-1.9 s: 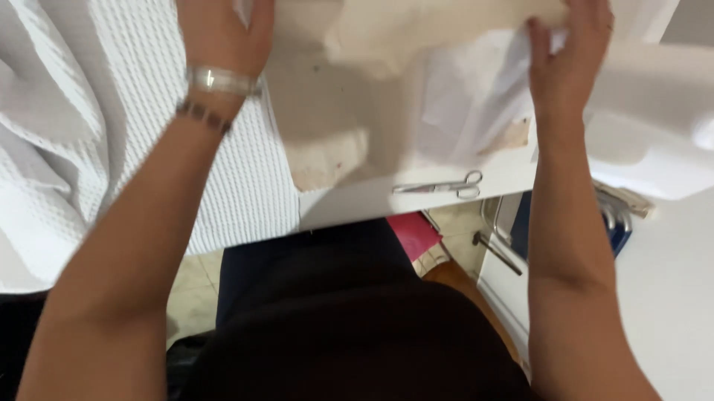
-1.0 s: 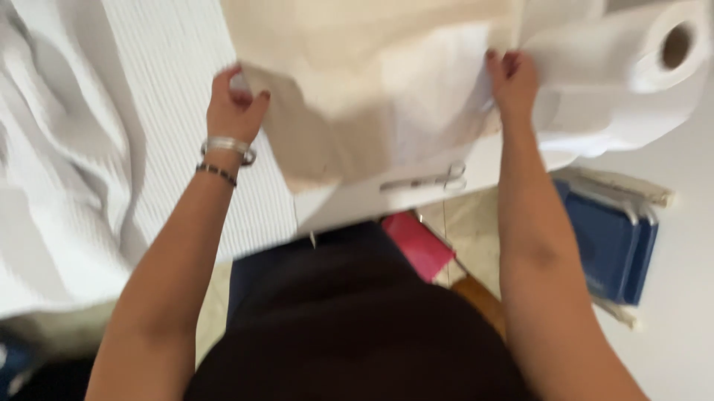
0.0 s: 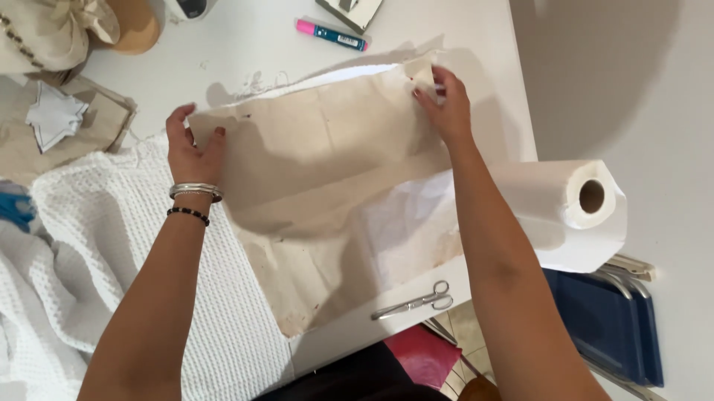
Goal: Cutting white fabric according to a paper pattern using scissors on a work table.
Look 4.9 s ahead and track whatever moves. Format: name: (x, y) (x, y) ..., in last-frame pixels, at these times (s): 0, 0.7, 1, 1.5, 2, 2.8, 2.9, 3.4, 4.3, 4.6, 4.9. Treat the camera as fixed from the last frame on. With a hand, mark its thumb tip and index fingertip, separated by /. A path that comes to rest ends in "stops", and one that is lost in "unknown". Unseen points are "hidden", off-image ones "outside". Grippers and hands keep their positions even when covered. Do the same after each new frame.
beige paper pattern pinned to a fabric piece: (340, 189) (341, 177) (346, 193) (345, 176) (347, 176) (344, 187) (352, 190) stops
white waffle-weave fabric: (123, 267) (123, 267) (123, 267) (123, 267) (123, 267) (123, 267) (123, 267) (123, 267) (151, 275) (147, 274) (155, 260)
left hand: (217, 132)/(193, 113) (218, 121)/(203, 114) (235, 179)/(231, 177) (209, 128)/(198, 123) (224, 158)/(215, 156) (285, 285)/(274, 258) (284, 284)/(271, 254) (255, 277)/(248, 263) (266, 281)/(244, 249) (254, 270)/(221, 240) (256, 266)/(224, 238)
right hand: (417, 89)/(435, 69) (408, 62)/(418, 62) (428, 153)/(436, 137) (443, 70)/(438, 80) (441, 126)/(447, 139) (417, 250)/(411, 225) (430, 250)/(429, 226) (483, 235)/(467, 223) (464, 195)/(464, 184) (466, 176)/(459, 169) (466, 162)/(473, 166)

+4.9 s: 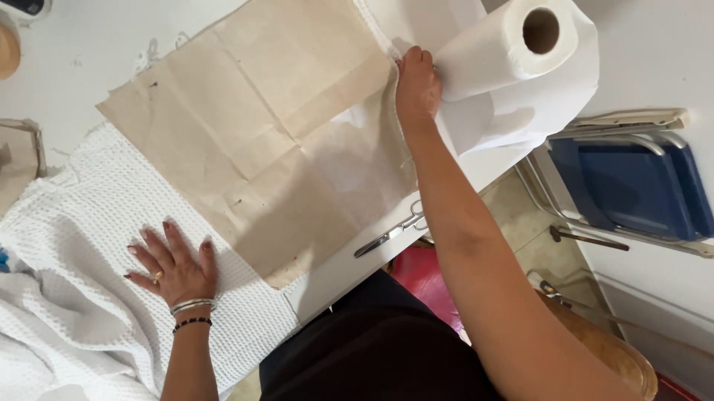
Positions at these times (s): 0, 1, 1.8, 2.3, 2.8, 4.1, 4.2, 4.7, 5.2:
beige paper pattern pinned to a fabric piece: (277, 131) (277, 131) (277, 131) (277, 131) (285, 135) (279, 149) (280, 143) (280, 142) (287, 144)
white waffle-weave fabric: (123, 262) (147, 261) (156, 311) (160, 309) (142, 286) stops
left hand: (206, 240)/(165, 224) (261, 281)/(233, 256) (262, 294)/(253, 280) (275, 318)/(271, 306) (273, 280)/(268, 279) (276, 275)/(270, 264) (276, 275)/(269, 263) (275, 277)/(268, 266) (174, 179)/(167, 177)
right hand: (401, 61)/(410, 62) (442, 131)/(444, 129) (451, 139)/(454, 137) (448, 143)/(452, 140) (434, 154)/(445, 153) (447, 152)/(445, 146) (448, 137)/(441, 137) (431, 138)/(434, 137) (361, 16)/(369, 29)

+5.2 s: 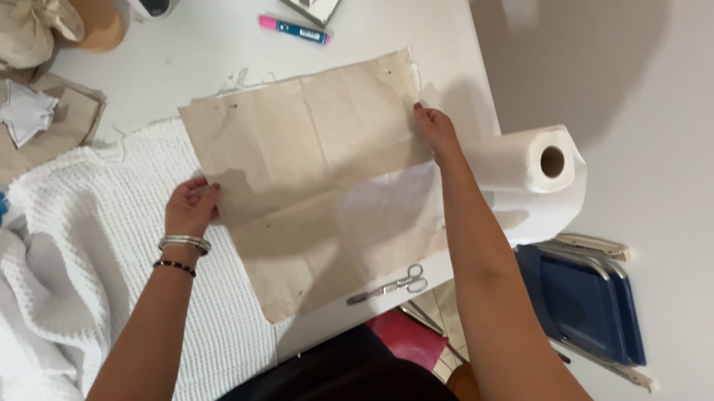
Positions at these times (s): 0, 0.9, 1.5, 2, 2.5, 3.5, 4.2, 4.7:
beige paper pattern pinned to a fabric piece: (324, 184) (337, 177) (318, 172) (323, 200) (327, 201) (327, 214) stops
white waffle-weave fabric: (123, 256) (123, 256) (123, 256) (123, 256) (123, 256) (153, 337) (143, 329) (130, 314)
left hand: (215, 184)/(205, 180) (224, 167)/(211, 154) (271, 301)/(272, 295) (274, 310)/(272, 312) (278, 320)/(272, 321) (265, 345)/(259, 344) (268, 347)/(258, 348) (274, 346)/(260, 346)
right hand: (419, 105)/(417, 115) (409, 91)/(416, 88) (431, 181)/(439, 181) (445, 227)/(453, 227) (438, 235)/(454, 224) (279, 334)/(262, 307) (413, 292)/(402, 283) (413, 308)/(407, 298)

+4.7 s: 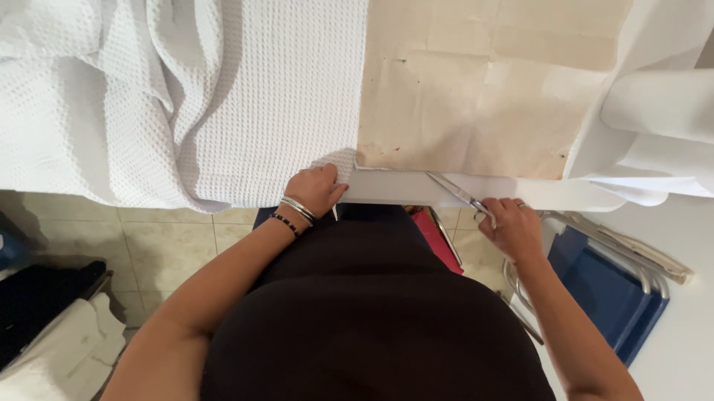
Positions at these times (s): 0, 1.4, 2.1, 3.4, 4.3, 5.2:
beige paper pattern pinned to a fabric piece: (485, 61) (485, 61) (457, 90) (517, 80) (494, 92) (494, 92)
silver metal scissors: (469, 199) (362, 215) (362, 137) (498, 161) (361, 213) (356, 197)
white waffle-weave fabric: (223, 95) (239, 108) (239, 105) (253, 90) (249, 105) (247, 109)
left hand: (343, 189)/(329, 183) (340, 184)/(335, 179) (359, 138)/(364, 140) (340, 170)/(336, 171) (340, 165)/(329, 171) (338, 168)/(333, 167)
right hand: (485, 220)/(485, 207) (345, 226)/(350, 235) (352, 156)/(368, 143) (470, 153)/(473, 158) (351, 230)/(353, 241) (339, 209)/(339, 223)

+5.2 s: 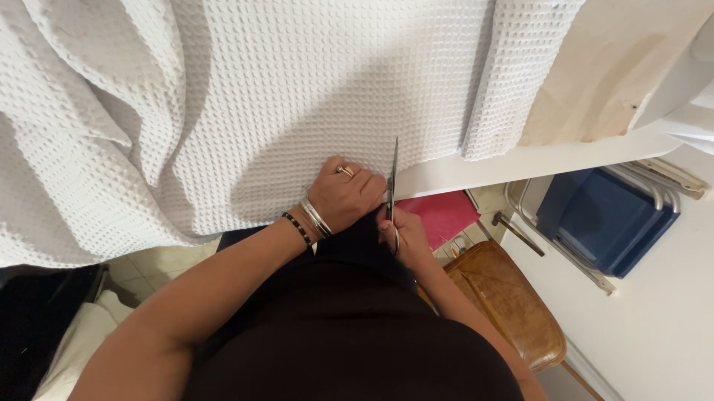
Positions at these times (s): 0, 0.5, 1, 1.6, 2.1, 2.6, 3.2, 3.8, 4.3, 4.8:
silver metal scissors: (392, 194) (391, 198) (392, 188) (391, 190) (393, 178) (395, 178) (399, 163) (401, 154) (400, 150) (401, 156)
white waffle-weave fabric: (234, 111) (237, 106) (234, 102) (233, 95) (234, 84) (234, 76) (229, 71) (226, 68) (225, 58) (220, 54)
right hand: (381, 220)/(379, 231) (380, 222)/(379, 235) (384, 212)/(381, 229) (380, 212)/(381, 233) (385, 199)/(384, 222) (383, 201)/(388, 225) (389, 184)/(389, 208) (390, 177)/(391, 201) (387, 175)/(393, 200) (393, 176)/(395, 204)

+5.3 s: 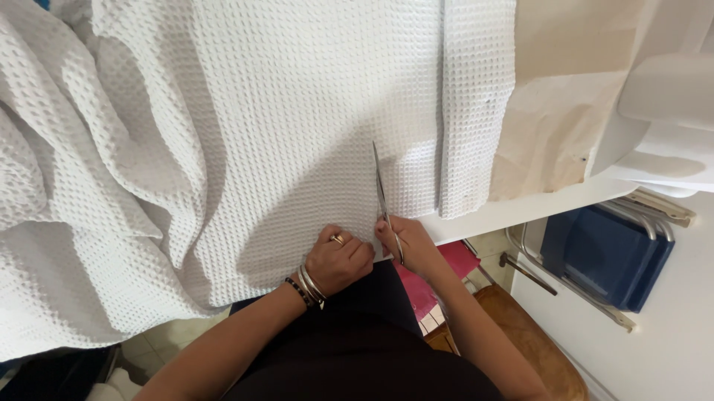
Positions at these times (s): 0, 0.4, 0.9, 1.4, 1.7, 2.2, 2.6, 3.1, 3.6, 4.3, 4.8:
silver metal scissors: (383, 202) (384, 192) (384, 192) (382, 179) (382, 182) (382, 165) (382, 168) (380, 152) (380, 132) (382, 113) (378, 104)
white waffle-weave fabric: (229, 156) (225, 154) (223, 153) (223, 152) (223, 151) (221, 147) (218, 147) (218, 144) (218, 142) (215, 139) (212, 138)
right hand: (377, 220)/(383, 249) (377, 211)/(384, 243) (375, 209)/(384, 240) (374, 198)/(385, 231) (373, 199)/(385, 229) (373, 184)/(385, 219) (370, 184)/(384, 218) (370, 171)/(382, 207) (372, 151)/(387, 192) (374, 131)/(388, 178) (371, 123)/(387, 164)

